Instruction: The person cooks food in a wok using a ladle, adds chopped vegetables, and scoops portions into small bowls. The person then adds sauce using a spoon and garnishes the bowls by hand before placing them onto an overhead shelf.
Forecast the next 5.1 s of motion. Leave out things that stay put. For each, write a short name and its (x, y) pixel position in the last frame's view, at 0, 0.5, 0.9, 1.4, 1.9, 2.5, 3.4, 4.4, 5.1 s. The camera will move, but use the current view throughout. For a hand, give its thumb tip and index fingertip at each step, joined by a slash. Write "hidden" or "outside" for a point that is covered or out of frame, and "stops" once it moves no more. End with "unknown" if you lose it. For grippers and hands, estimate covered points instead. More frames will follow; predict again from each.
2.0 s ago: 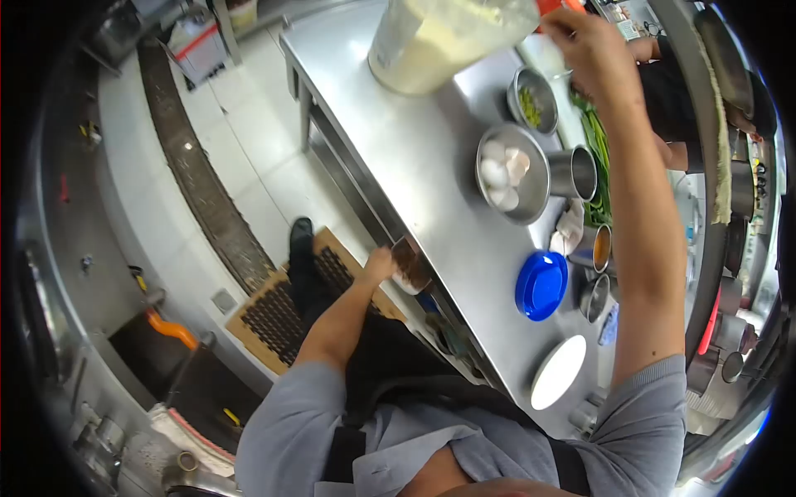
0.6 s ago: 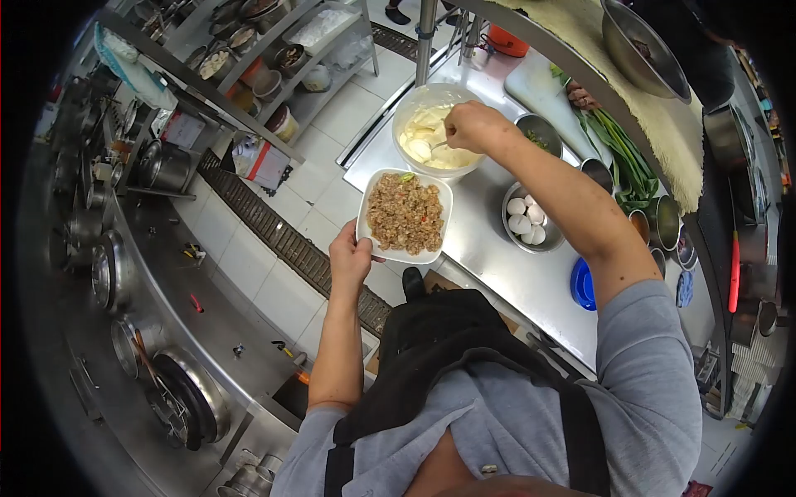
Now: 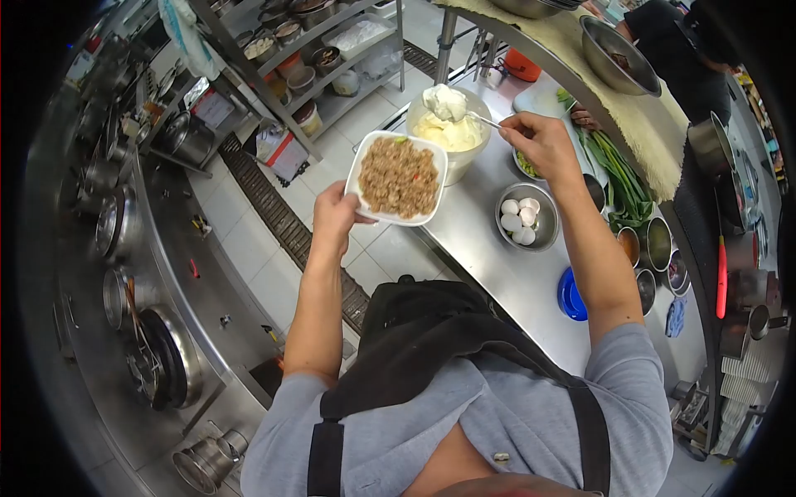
white square bowl: (397, 178) (392, 178) (379, 179) (350, 203) (374, 244) (460, 330) hidden hidden (513, 285)
metal spoon: (473, 114) (437, 154) (439, 144) (474, 123) (464, 129) hidden hidden hidden hidden
pinch of chopped green vegetables: hidden hidden hidden hidden hidden hidden hidden (522, 138) (501, 327)
left hand: (355, 198)/(363, 186) (355, 195)/(365, 187) (347, 197)/(358, 187) (319, 225)/(330, 213) (338, 257)/(345, 240) (432, 314)/(441, 305) (453, 308)/(454, 306) (525, 142)/(530, 135) (498, 336)/(509, 334)
right hand: (504, 134)/(505, 130) (464, 180)/(464, 173) (452, 172)/(452, 167) (479, 122)/(480, 117) (486, 143)/(494, 133) (456, 416)/(456, 417) (417, 396)/(411, 397) (403, 402)/(398, 404) (382, 401)/(378, 400)

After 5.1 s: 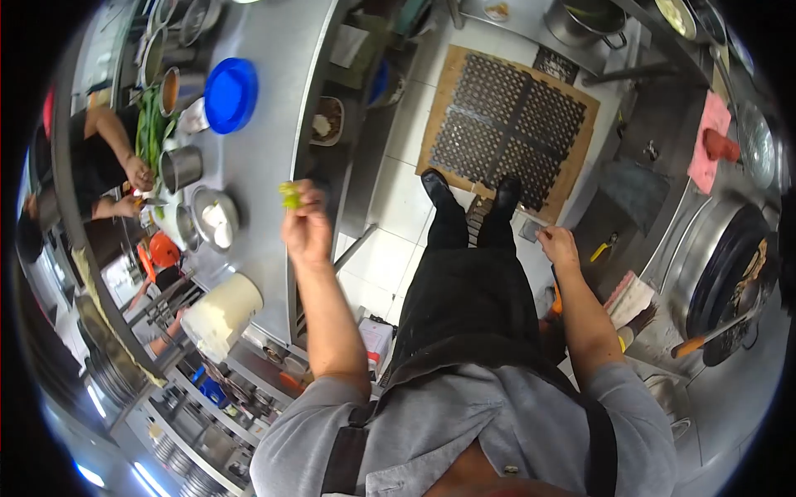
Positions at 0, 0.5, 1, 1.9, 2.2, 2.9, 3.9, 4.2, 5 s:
pinch of chopped green vegetables: (291, 195) (312, 124) (319, 125) stops
pinch of red-orange garnish: hidden hidden hidden hidden hidden hidden (206, 413) (198, 427) (333, 285)
left hand: (291, 205)/(286, 184) (311, 127)/(306, 124) (311, 112)/(300, 108) (395, 332)/(391, 325) (338, 364)/(336, 359) (203, 437)/(201, 437) (207, 413)/(206, 412) (194, 428)/(194, 426) (319, 284)/(321, 279)
right hand: (538, 233)/(543, 234) (531, 236)/(534, 238) (530, 238)/(533, 241) (545, 244)/(552, 244) (551, 212)/(557, 209) (318, 316)/(322, 310) (339, 330)/(347, 323) (334, 344)/(342, 338) (490, 326)/(493, 321)

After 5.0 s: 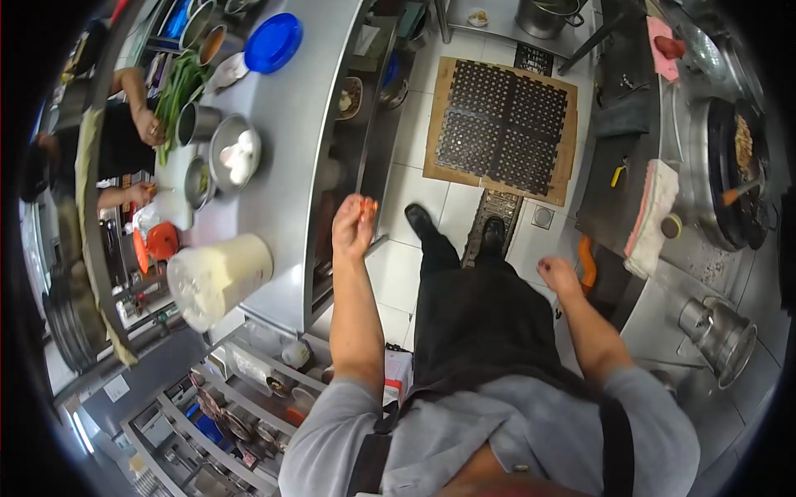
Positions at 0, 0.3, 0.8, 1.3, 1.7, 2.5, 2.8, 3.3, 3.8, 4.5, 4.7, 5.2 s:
pinch of red-orange garnish: (369, 206) (338, 112) hidden hidden hidden hidden hidden hidden hidden hidden hidden hidden
long metal ladle with wooden handle: (748, 188) (748, 188) (748, 188) (748, 188) (748, 188) (748, 188) (748, 188) (754, 179) (766, 138) hidden hidden hidden
left hand: (353, 205)/(356, 201) (333, 111)/(336, 109) (326, 92)/(322, 90) (346, 120)/(337, 120) (375, 194)/(370, 191) (570, 18)/(563, 11) unknown
right hand: (540, 267)/(542, 264) (542, 287)/(543, 287) (538, 274)/(538, 276) (521, 301)/(525, 306) (532, 250)/(542, 266) (709, 151)/(706, 151) (742, 195)/(738, 197) (746, 173)/(739, 174) unknown

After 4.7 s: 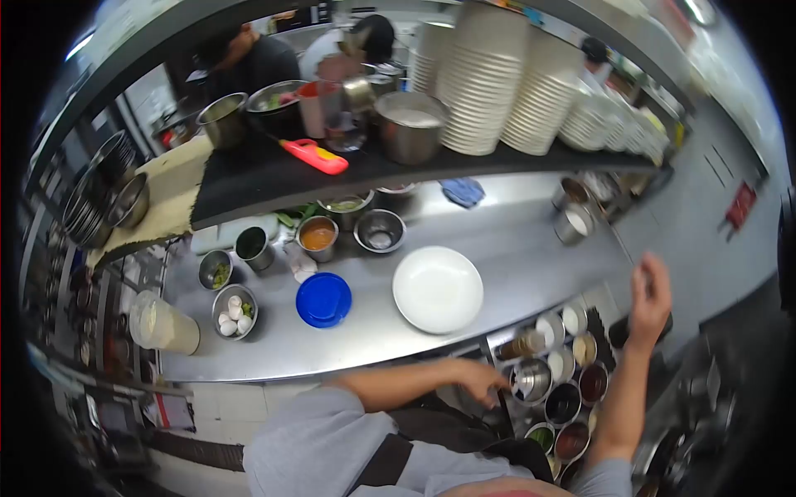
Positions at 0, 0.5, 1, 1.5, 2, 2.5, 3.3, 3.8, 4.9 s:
white square bowl: hidden (592, 103) (594, 91) (567, 252) (530, 456) outside outside outside hidden
left hand: (487, 406)/(509, 388) (420, 337)/(434, 312) (447, 335)/(463, 311) (500, 250)/(523, 279) (530, 446)/(538, 442) outside outside outside outside
right hand: (636, 274)/(644, 259) (582, 110)/(590, 114) (602, 91)/(604, 92) (581, 290)/(586, 283) outside outside outside outside unknown

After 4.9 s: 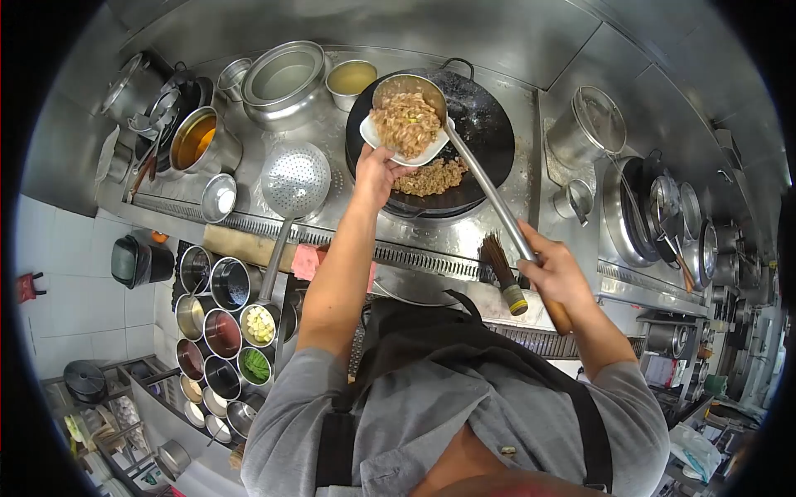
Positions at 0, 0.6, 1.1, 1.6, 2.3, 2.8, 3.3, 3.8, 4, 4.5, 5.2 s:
long metal ladle with wooden handle: (479, 176) (484, 175) (500, 174) (476, 191) hidden hidden hidden hidden hidden hidden (446, 189)
white square bowl: (404, 134) (399, 135) (405, 139) (270, 224) hidden hidden hidden hidden hidden hidden hidden
left hand: (390, 153)/(389, 136) (384, 158)/(382, 138) (390, 164)/(385, 142) (263, 276)/(250, 253) unknown
right hand: (526, 265)/(521, 226) (516, 267)/(514, 227) (534, 255)/(526, 219) (506, 225)/(502, 200) (271, 294)/(254, 285) (245, 320)/(242, 308) (249, 310)/(248, 300) (259, 308)/(259, 299) (266, 306)/(267, 297) (311, 303)/(313, 295) (490, 239)/(499, 213)

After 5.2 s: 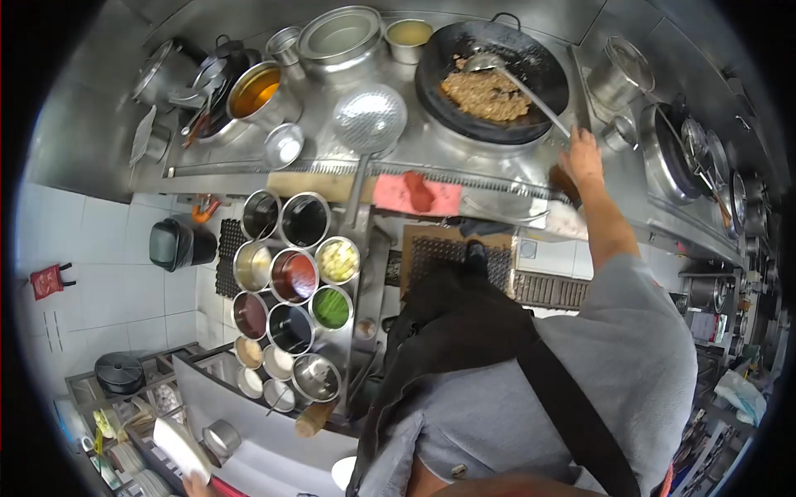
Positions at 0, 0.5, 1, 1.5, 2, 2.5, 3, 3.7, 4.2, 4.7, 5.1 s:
long metal ladle with wooden handle: (532, 98) (553, 95) (565, 92) (568, 97) (520, 115) (559, 78) (540, 90) (533, 72) (562, 94) (531, 115) (564, 83)
white square bowl: (182, 450) (355, 233) (384, 178) (382, 158) (377, 147) (429, 84) (465, 78) (423, 67) (393, 117) (400, 119) (429, 88)
left hand: (192, 471)/(184, 465) (337, 251)/(331, 241) (355, 185)/(353, 178) (352, 165)/(349, 158) (354, 160)/(348, 152) (407, 87)/(403, 82) (448, 83)/(443, 76) (413, 84)/(401, 77) (380, 134)/(370, 127) (384, 135)/(373, 126) (412, 101)/(402, 93)
right hand: (568, 148)/(573, 124) (569, 138)/(564, 113) (589, 145)/(582, 119) (593, 155)/(592, 131) (548, 149)/(540, 144) (596, 130)/(581, 118) (586, 166)/(580, 133) (560, 118)/(554, 94) (586, 149)/(582, 124) (566, 147)/(555, 147) (611, 131)/(593, 122)

